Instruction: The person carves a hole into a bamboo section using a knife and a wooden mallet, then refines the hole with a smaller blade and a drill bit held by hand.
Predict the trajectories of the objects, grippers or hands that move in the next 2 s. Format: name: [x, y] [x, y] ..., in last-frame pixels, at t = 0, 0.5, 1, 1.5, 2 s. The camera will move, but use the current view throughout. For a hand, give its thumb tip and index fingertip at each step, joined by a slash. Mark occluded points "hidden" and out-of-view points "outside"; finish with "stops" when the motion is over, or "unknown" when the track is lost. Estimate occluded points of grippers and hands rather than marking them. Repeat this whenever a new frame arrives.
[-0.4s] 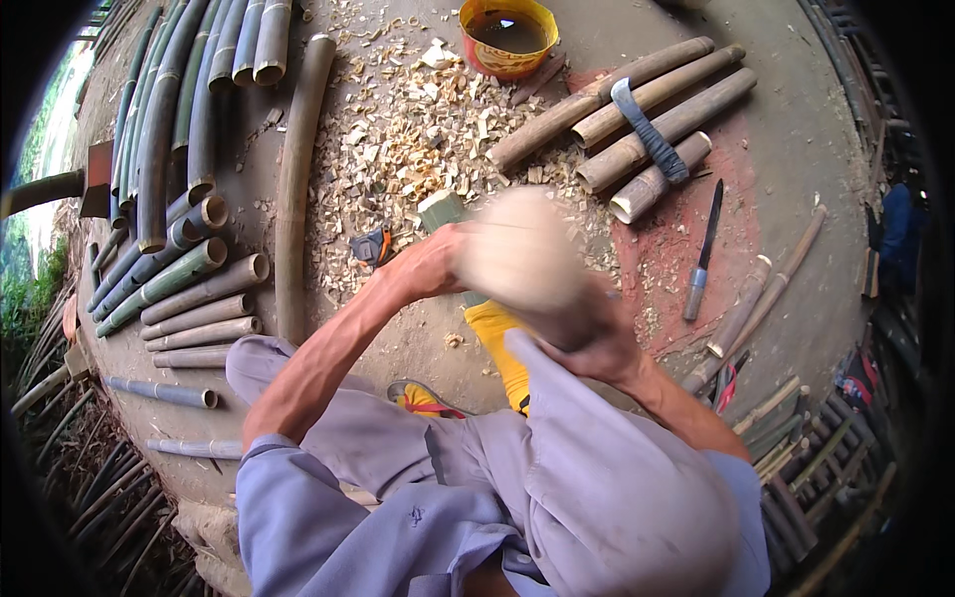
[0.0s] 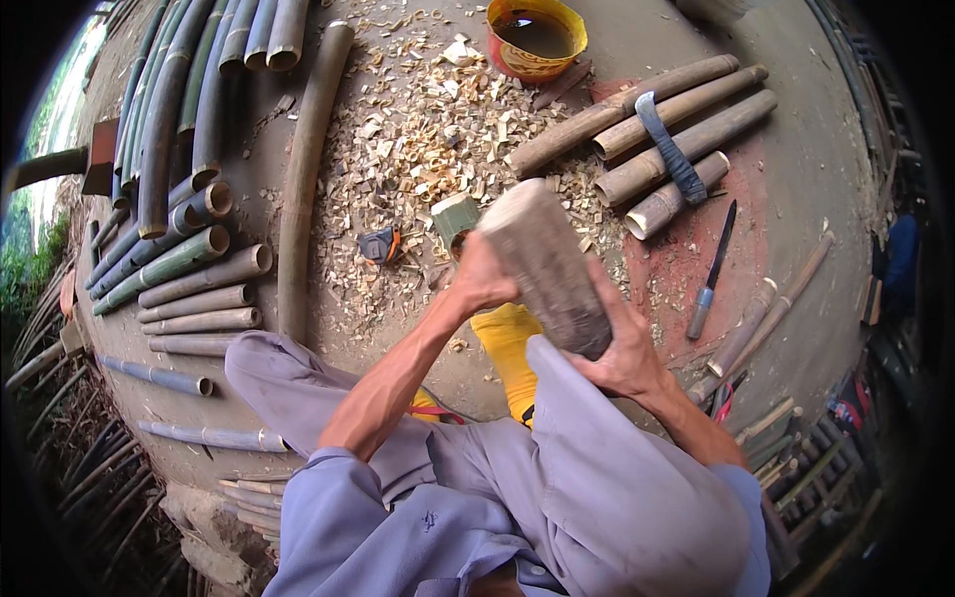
wooden log mallet: [546, 269] [594, 312] [605, 278] [389, 282] [350, 264]
dark-handled carving knife (chisel): hidden [409, 255] [409, 264] [432, 264] [453, 265]
left hand: [536, 292]/[535, 254] [425, 242]/[401, 232] [418, 241]/[413, 240] [470, 254]/[432, 237] [479, 237]/[469, 223]
right hand: [559, 354]/[590, 256] [598, 367]/[631, 303] [598, 346]/[645, 264] [499, 273]/[370, 255] [482, 325]/[342, 264]

